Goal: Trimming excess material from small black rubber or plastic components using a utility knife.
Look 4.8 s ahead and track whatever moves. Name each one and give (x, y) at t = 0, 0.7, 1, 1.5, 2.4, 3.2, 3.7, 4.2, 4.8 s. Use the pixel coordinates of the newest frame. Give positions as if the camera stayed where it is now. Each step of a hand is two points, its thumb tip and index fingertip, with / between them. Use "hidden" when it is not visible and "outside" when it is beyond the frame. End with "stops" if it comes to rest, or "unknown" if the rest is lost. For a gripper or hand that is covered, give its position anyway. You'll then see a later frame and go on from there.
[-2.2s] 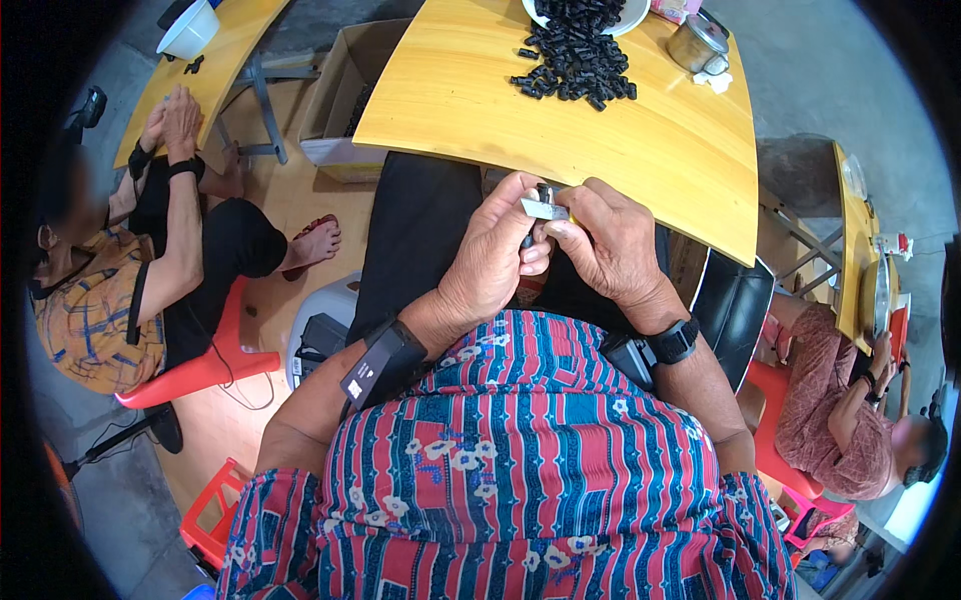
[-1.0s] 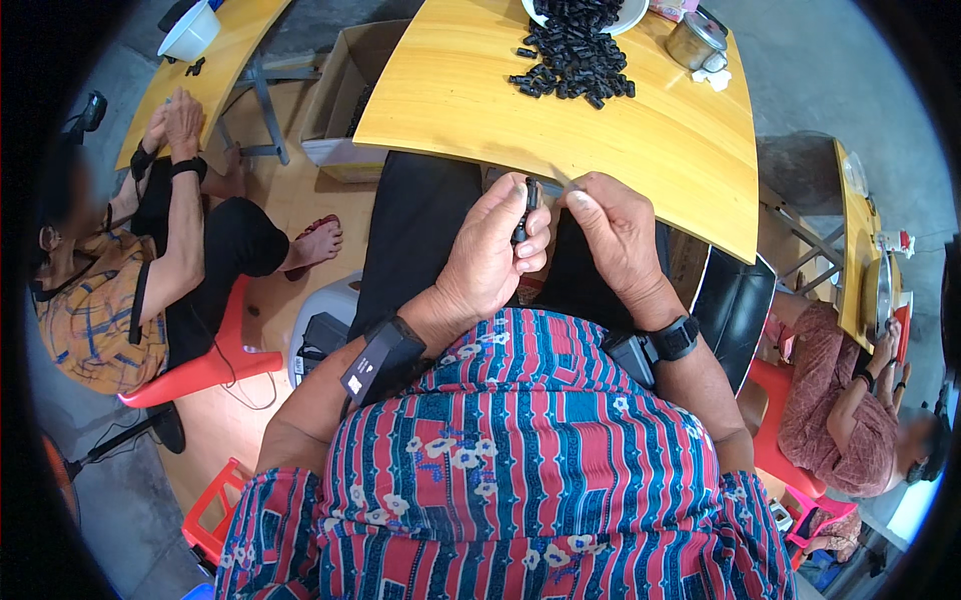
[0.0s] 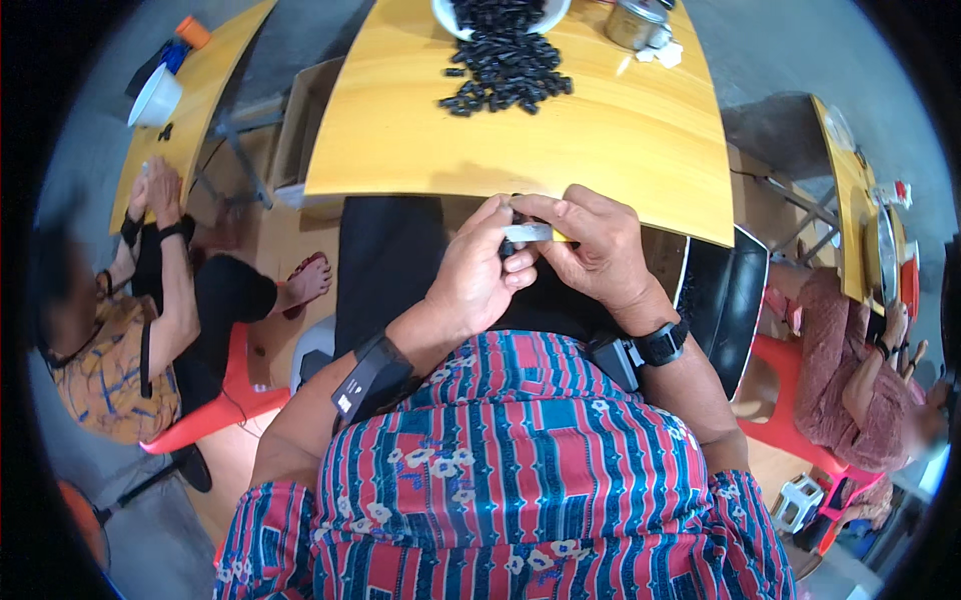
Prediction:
yellow utility knife: (551, 234) (816, 314) (797, 310) (649, 174) (559, 61) (538, 79) (529, 96) (559, 90) (608, 107)
handful of small black parts: (509, 240) (709, 295) hidden hidden hidden hidden hidden hidden hidden
pile of small black parts: (508, 73) (508, 73) (508, 73) (508, 73) (505, 76) (504, 95) (499, 110) (500, 104) (492, 101)
left hand: (504, 208)/(524, 204) (713, 270)/(712, 285) (689, 273)/(691, 285) (533, 205)/(547, 199) (500, 118)/(468, 50) (507, 127)/(488, 61) (502, 135)/(489, 77) (464, 102)/(464, 71) (457, 139)/(455, 104)
right hand: (541, 236)/(523, 207) (801, 292)/(800, 280) (784, 293)/(782, 284) (630, 177)/(619, 168) (553, 67)/(544, 56) (528, 84)/(521, 66) (518, 100)/(512, 78) (543, 91)/(538, 78) (594, 103)/(578, 94)

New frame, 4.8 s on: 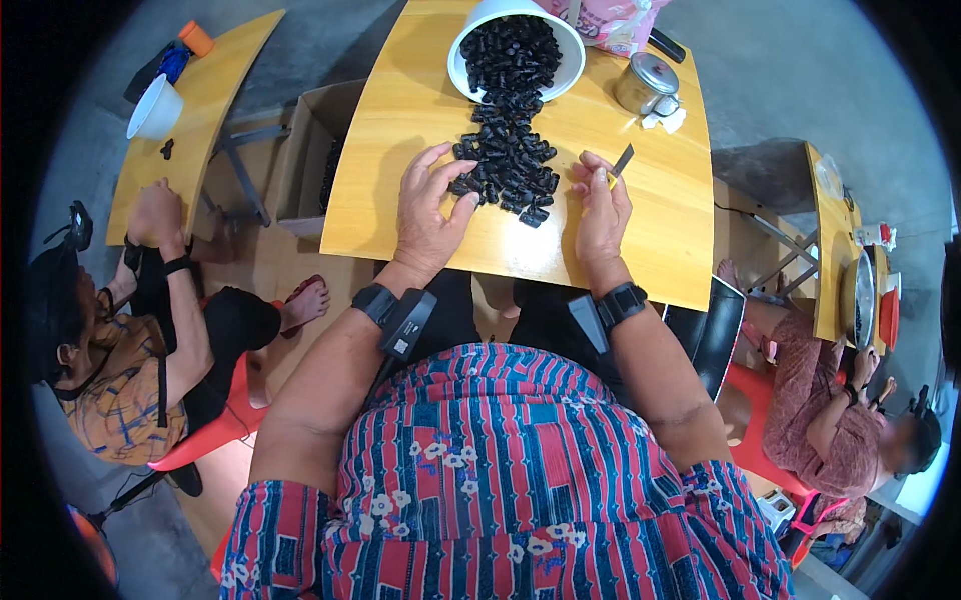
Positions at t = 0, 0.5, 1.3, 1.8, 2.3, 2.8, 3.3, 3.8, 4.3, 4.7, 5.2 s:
yellow utility knife: (614, 174) (615, 185) (613, 185) (607, 193) (611, 211) (568, 241) (550, 243) stops
small black cylindrical part: (530, 220) (530, 220) (530, 220) (530, 220) (524, 229) (514, 249) (512, 252) (511, 261) stops
left hand: (469, 198)/(470, 165) (482, 206)/(483, 200) (496, 225)/(497, 215) (519, 240)/(523, 218) (520, 236)/(520, 222) (504, 247)/(505, 254) (499, 256)/(505, 261) (499, 256)/(517, 267) (503, 262)/(524, 248) (499, 258)/(507, 263) (502, 266)/(510, 265)
right hand: (601, 170)/(587, 157) (602, 177)/(586, 172) (600, 180)/(581, 174) (592, 189)/(575, 183) (596, 205)/(577, 200) (542, 252)/(535, 239) (514, 261)/(514, 245) (520, 261)/(510, 248) (520, 257)/(505, 242) (520, 263)/(505, 245) (516, 267)/(509, 249)

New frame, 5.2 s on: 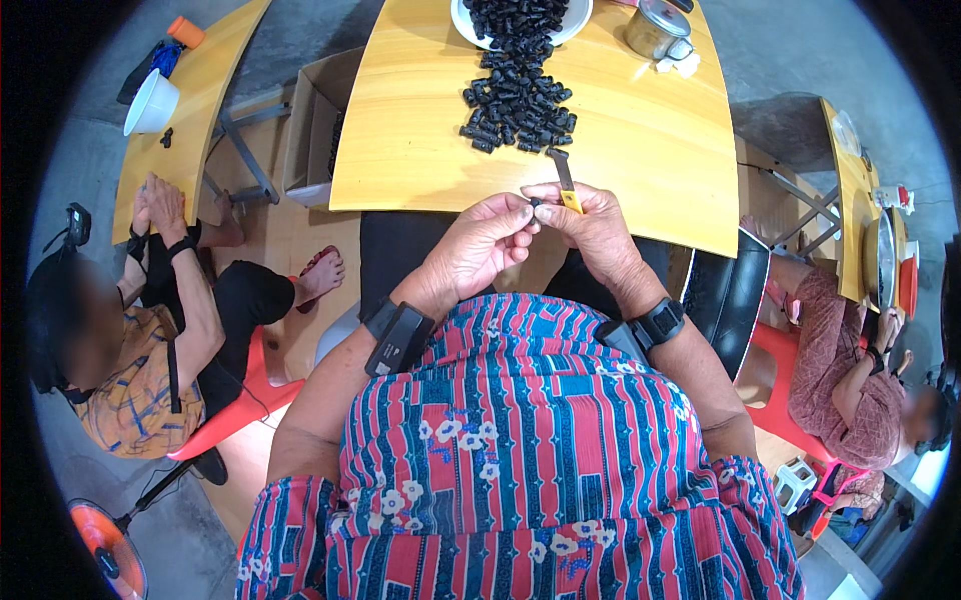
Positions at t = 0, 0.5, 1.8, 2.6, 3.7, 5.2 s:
yellow utility knife: (568, 190) (566, 191) (548, 174) (516, 209) (518, 203) (532, 204)
small black cylindrical part: (535, 204) (530, 212) (507, 192) stops
left hand: (522, 210)/(530, 209) (517, 209)/(535, 210) (499, 185)/(514, 190) (491, 193)/(501, 186) (489, 200)/(499, 186) (488, 185)/(505, 200)
right hand: (536, 210)/(528, 192) (541, 209)/(527, 199) (548, 183)/(528, 195) (507, 224)/(526, 210) (510, 216)/(533, 212) (551, 176)/(537, 202)

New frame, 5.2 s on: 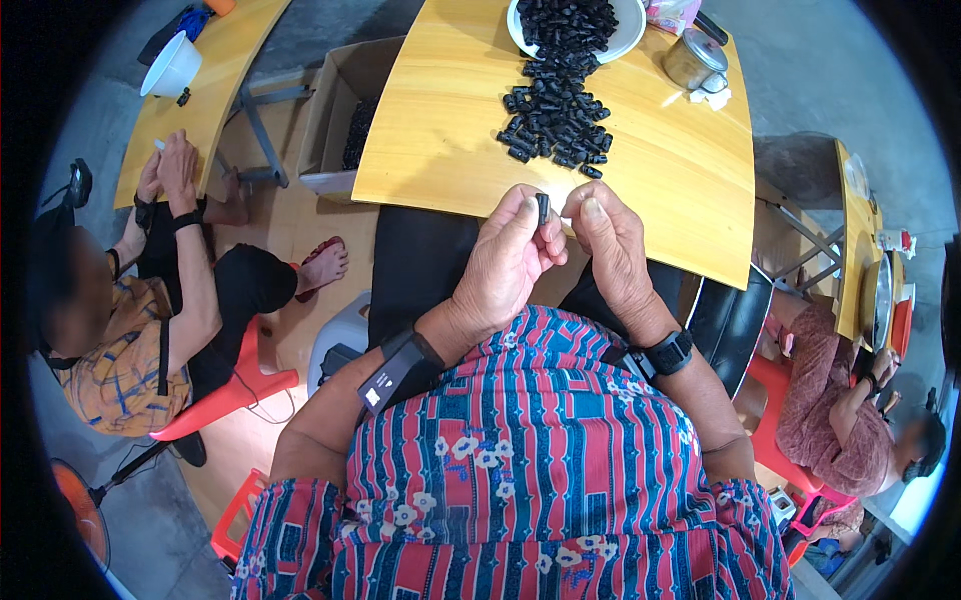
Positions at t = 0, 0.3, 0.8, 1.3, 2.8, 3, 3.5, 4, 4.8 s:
yellow utility knife: (568, 222) (559, 220) (556, 219) (555, 221) (564, 241) (582, 236) (588, 222) (582, 212) (576, 212)
left hand: (528, 198)/(543, 215) (525, 203)/(543, 208) (526, 206)/(546, 208) (528, 208)/(543, 210) (515, 200)/(536, 199) (518, 199)/(540, 202) (531, 203)/(565, 213) (531, 201)/(549, 207) (529, 205)/(560, 210)
right hand: (592, 197)/(571, 220) (553, 225)/(567, 228) (545, 230)/(570, 227) (545, 232)/(567, 228) (551, 256)/(543, 208) (557, 238)/(554, 202) (557, 231)/(552, 202) (555, 225)/(569, 210) (540, 244)/(553, 201)

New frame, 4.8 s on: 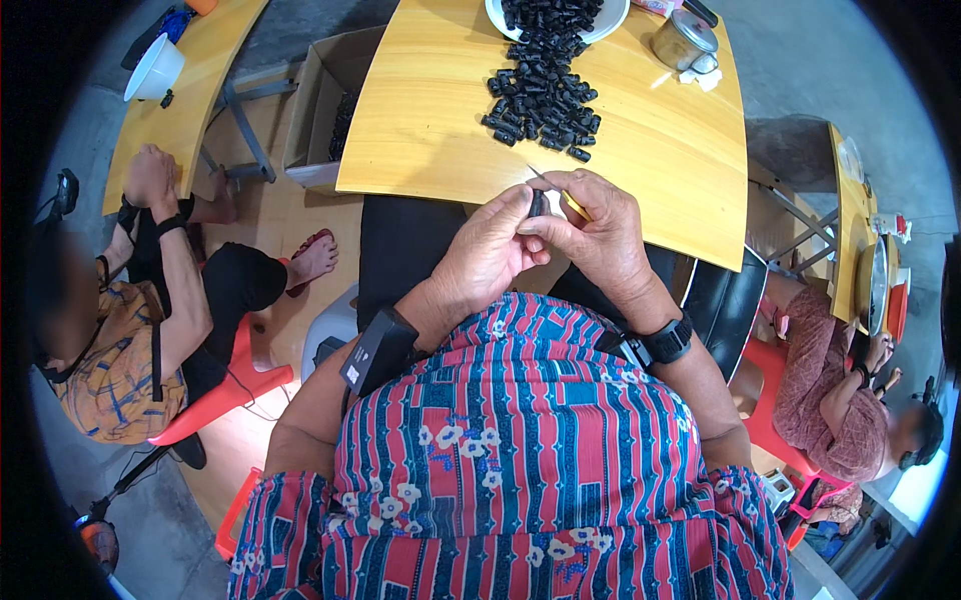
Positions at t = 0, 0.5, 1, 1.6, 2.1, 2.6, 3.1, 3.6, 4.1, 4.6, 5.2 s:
yellow utility knife: (565, 195) (550, 207) (543, 207) (539, 203) (536, 201) (539, 208) (535, 209) (579, 205) (550, 230) (556, 225) (565, 216)
small black cylindrical part: (538, 204) (524, 191) (527, 191) (527, 188) (529, 191) (529, 194) (528, 195) (523, 196) (514, 188) (520, 186) (520, 192)
left hand: (515, 189)/(548, 194) (512, 184)/(531, 195) (515, 186)/(532, 192) (515, 185)/(529, 189) (517, 189)/(532, 194) (518, 196)/(530, 195) (516, 195)/(530, 196) (508, 188)/(523, 195) (498, 187)/(514, 188) (504, 186)/(524, 185) (506, 184)/(525, 186)
right hand: (528, 228)/(541, 184) (538, 216)/(557, 207) (529, 222)/(556, 211) (529, 216)/(555, 210) (529, 214)/(549, 215) (528, 220)/(550, 218) (526, 221)/(548, 216) (552, 208)/(551, 194) (531, 242)/(522, 193) (541, 230)/(531, 192) (539, 229)/(545, 207)

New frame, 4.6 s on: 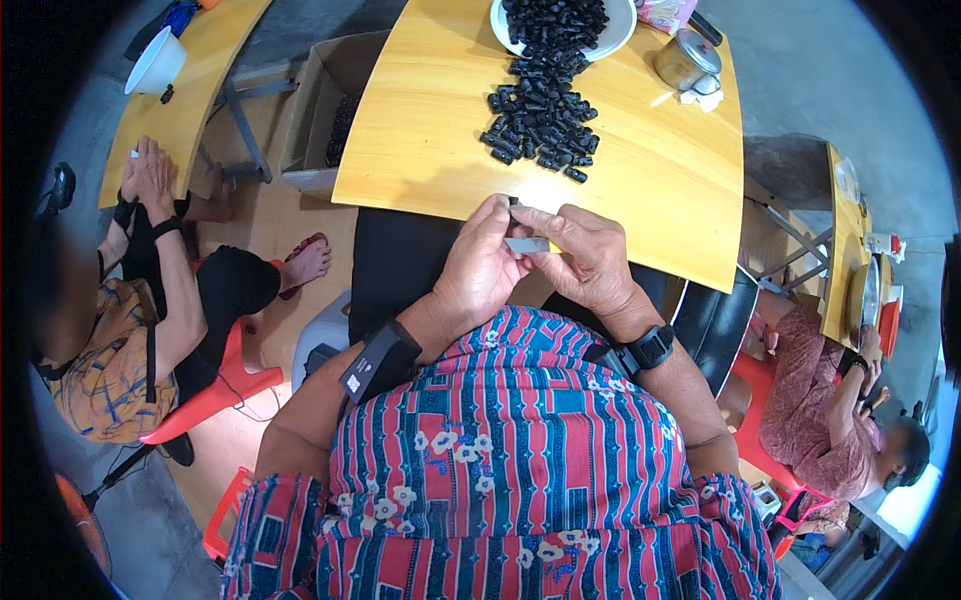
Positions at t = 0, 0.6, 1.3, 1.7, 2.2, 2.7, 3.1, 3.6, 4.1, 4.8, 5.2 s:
yellow utility knife: (548, 246) (557, 237) (536, 226) (535, 227) (532, 227) (561, 195) (591, 176) (586, 186) (567, 196) (568, 198) (561, 211)
small black cylindrical part: (514, 206) (514, 212) (520, 211) (523, 212) (520, 215) (513, 221) (515, 223) (506, 223) (497, 222) hidden hidden
small black cylindrical part: (575, 174) (575, 174) (575, 174) (575, 174) (575, 174) (575, 174) (575, 174) (573, 183) (534, 203) (519, 200) (519, 209)
left hand: (498, 205)/(518, 205) (500, 203)/(519, 206) (512, 214)/(519, 214) (514, 216)/(524, 213) (509, 213)/(521, 214) (503, 207)/(515, 222) (505, 207)/(526, 214) (523, 215)/(533, 218) (529, 214)/(533, 200) (502, 196)/(516, 192) (506, 198)/(530, 200)
right hand: (533, 250)/(524, 213) (531, 250)/(537, 228) (522, 239)/(549, 232) (523, 241)/(547, 233) (523, 237)/(543, 233) (555, 212)/(558, 211) (577, 182)/(590, 172) (577, 191)/(588, 182) (547, 212)/(547, 209) (527, 218)/(529, 193) (527, 222)/(529, 196)

